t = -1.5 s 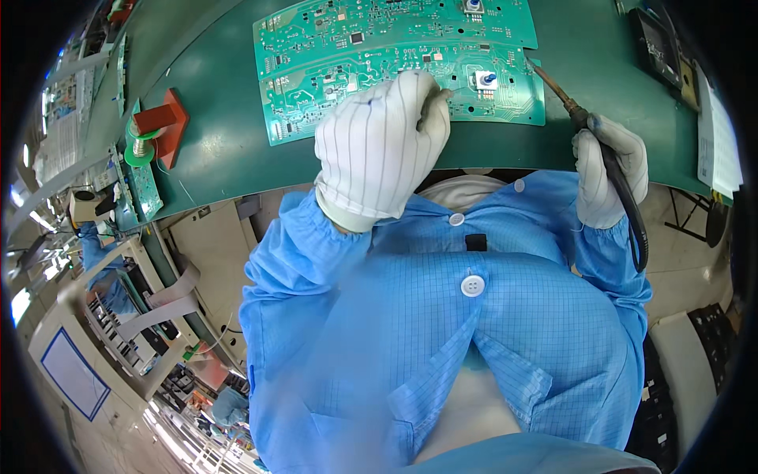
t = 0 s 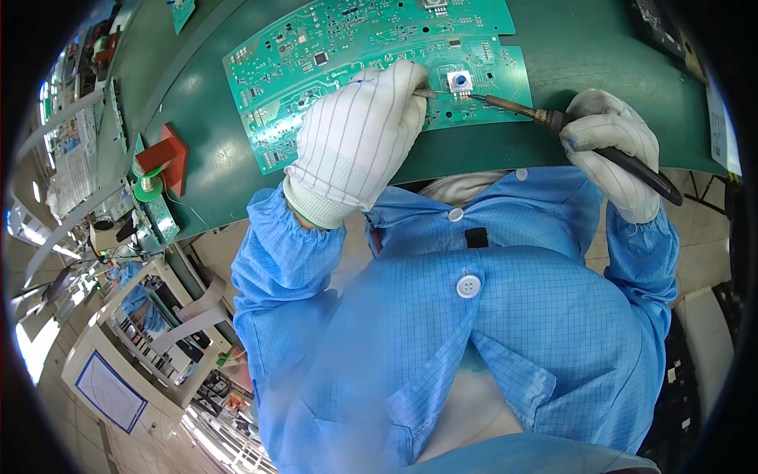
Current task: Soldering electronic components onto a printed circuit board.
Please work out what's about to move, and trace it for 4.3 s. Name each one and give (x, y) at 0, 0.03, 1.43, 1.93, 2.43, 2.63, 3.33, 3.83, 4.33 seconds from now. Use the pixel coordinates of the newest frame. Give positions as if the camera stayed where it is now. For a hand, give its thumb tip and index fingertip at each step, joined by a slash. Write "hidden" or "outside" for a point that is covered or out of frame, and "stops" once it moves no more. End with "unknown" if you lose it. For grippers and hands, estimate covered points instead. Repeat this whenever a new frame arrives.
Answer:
black soldering iron: (574, 130) (575, 131) (571, 153) (565, 153) (559, 152) (557, 152) (560, 156) (552, 152) (551, 152)
thin solder wire: (436, 92) (437, 92) (441, 106) stops
left hand: (417, 97)/(411, 86) (416, 98)/(411, 87) (417, 113)/(412, 106) (424, 119)/(415, 110) stops
right hand: (575, 156)/(577, 142) (574, 157)/(577, 143) (562, 182)/(560, 164) (557, 180)/(553, 163) (554, 179)/(551, 160) (554, 177)/(549, 159) (558, 184)/(554, 161) (548, 182)/(540, 161) (548, 180)/(541, 160)

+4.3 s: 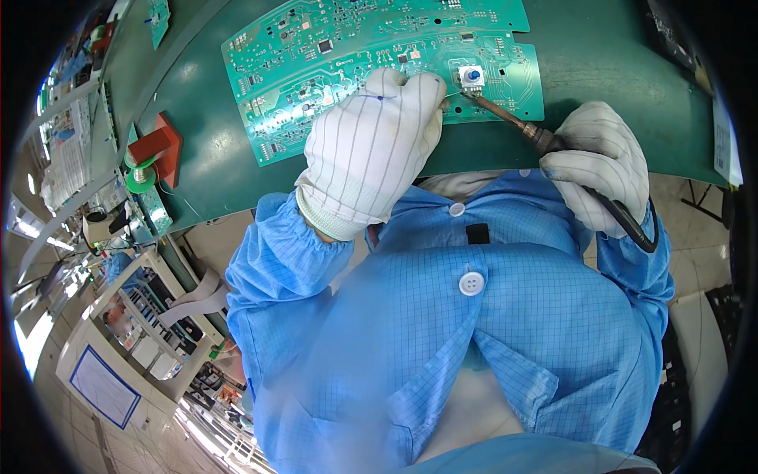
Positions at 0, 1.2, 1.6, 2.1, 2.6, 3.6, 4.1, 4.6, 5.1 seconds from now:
black soldering iron: (558, 150) (699, 104) (657, 81) (661, 75) (664, 73) (668, 70) hidden hidden hidden
thin solder wire: (451, 95) (320, 54) (248, 22) (273, 70) (299, 120) (241, 24) (286, 142) (288, 161) (318, 253)
narrow green circuit board: (370, 24) (370, 24) (370, 24) (370, 24) (412, 3) outside outside (415, 4) (468, 56)
narrow green circuit board: (385, 65) (385, 65) (385, 65) (385, 65) (438, 79) (439, 90) (448, 84) (440, 95) (479, 107)
left hand: (431, 106)/(423, 98) (312, 69)/(301, 59) (250, 40)/(254, 31) (262, 31)/(264, 30) (274, 33)/(272, 38) (289, 53)/(276, 46) (270, 63)/(249, 65) (276, 66)/(246, 80) (307, 128)/(260, 156)
right hand: (553, 179)/(548, 159) (683, 100)/(682, 78) (640, 85)/(638, 65) (644, 83)/(640, 61) (652, 85)/(644, 59) (654, 67)/(654, 48) unknown

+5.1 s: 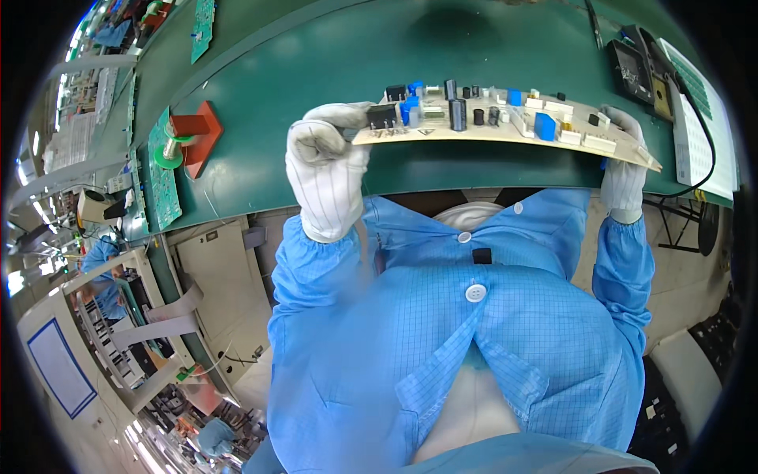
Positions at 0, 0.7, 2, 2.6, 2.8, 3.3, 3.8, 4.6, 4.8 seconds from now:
thin solder wire: (359, 237) (380, 66) (378, 67) (271, 35) (249, 31) (211, 28) (294, 111) (357, 86) (347, 96)
narrow green circuit board: (491, 100) (495, 105) (517, 104) (524, 36) (316, 9) outside outside stops
narrow green circuit board: (503, 128) (503, 149) (543, 167) hidden hidden outside outside stops
left hand: (373, 127)/(331, 137) (393, 102)/(375, 79) (409, 105)/(389, 87) unknown
right hand: (605, 126)/(604, 107) (601, 128)/(601, 107) (640, 129)/(634, 101) unknown

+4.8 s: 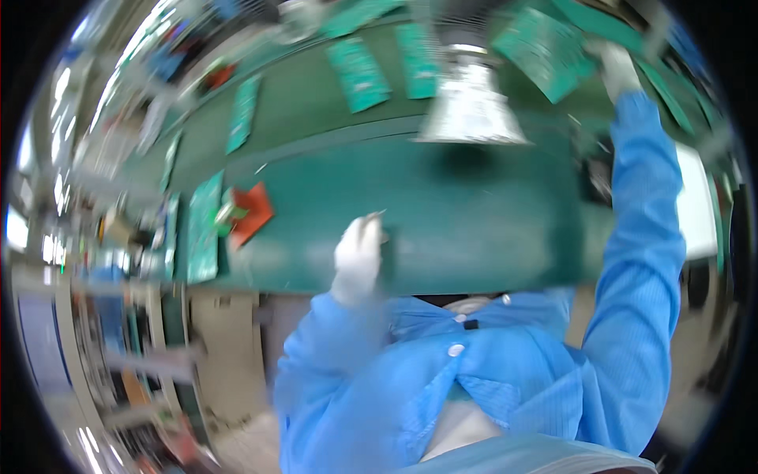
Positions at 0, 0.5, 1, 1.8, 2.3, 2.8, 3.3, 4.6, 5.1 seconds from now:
thin solder wire: (378, 213) (539, 314) hidden hidden hidden (484, 190) (499, 196) (515, 237) (516, 236)
green double circuit board panel: (545, 52) (609, 268) (468, 215) (449, 222) stops
rotary encoder with blue shaft: hidden hidden hidden (646, 170) (519, 221) (525, 185) (505, 190) (517, 197) (517, 197)
rotary encoder with blue shaft: hidden hidden hidden hidden (502, 224) (481, 228) (485, 218) (510, 243) (510, 241)
left hand: (377, 228)/(375, 217) (522, 298)/(525, 291) (442, 263)/(442, 259) (494, 272)/(483, 259) (502, 254)/(520, 238) (493, 232)/(475, 209) (493, 226)/(484, 213) (504, 245)/(517, 237) (504, 248)/(513, 237)
right hand: (599, 67)/(588, 48) (668, 219)/(654, 206) (657, 169)/(661, 167) (656, 188)/(657, 183) (526, 249)/(533, 239) (522, 197)/(521, 178) (507, 195)/(505, 177) unknown

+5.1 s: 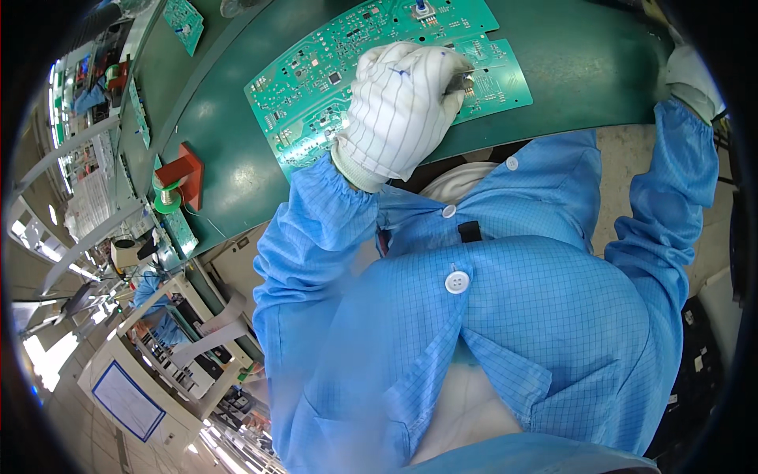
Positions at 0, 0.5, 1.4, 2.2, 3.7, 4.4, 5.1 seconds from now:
black soldering iron: hidden hidden (541, 73) (544, 73) (569, 61) (504, 71) (501, 61)
thin solder wire: (470, 72) (263, 57) hidden hidden outside (425, 2) (426, 1)
green double circuit board panel: (385, 83) (385, 83) (400, 84) (409, 67) (409, 64) (399, 59) (399, 59)
rotary encoder with blue shaft: (462, 82) (481, 82) stops
left hand: (457, 94)/(462, 75) (343, 72)/(340, 64) outside outside (449, 3)/outside (410, 8)/(389, 10) (403, 15)/(394, 8)

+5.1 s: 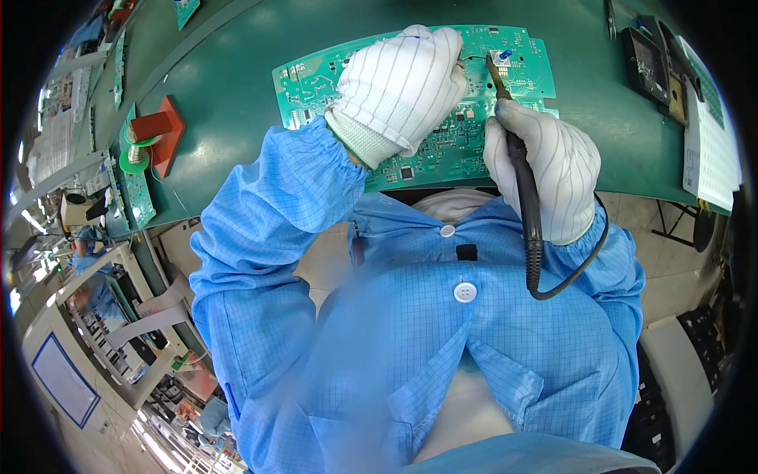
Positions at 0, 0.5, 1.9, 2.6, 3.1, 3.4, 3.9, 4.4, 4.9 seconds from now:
black soldering iron: (515, 142) (518, 139) (627, 129) (607, 115) (586, 129) (578, 131) (577, 142) (575, 152) (577, 151)
thin solder wire: (471, 58) (479, 55) (467, 21) (464, 75) (465, 78) (465, 81) (468, 87) (463, 99) (467, 100)
green double circuit board panel: (420, 113) (420, 113) (401, 103) (408, 107) (418, 114) stops
left hand: (441, 63)/(436, 52) (458, 66)/(450, 53) (473, 45)/(429, 28) (444, 76)/(426, 74) (440, 73)/(424, 71) (444, 78)/(432, 69) (448, 83)/(439, 71) (436, 91)/(437, 84) (447, 99)/(439, 88)
right hand: (495, 125)/(504, 110) (500, 122)/(510, 110) (607, 111)/(618, 100) (589, 105)/(599, 95) (585, 149)/(586, 130) (573, 153)/(574, 134) (562, 164)/(566, 146) (562, 175)/(570, 158) (564, 178)/(570, 159)

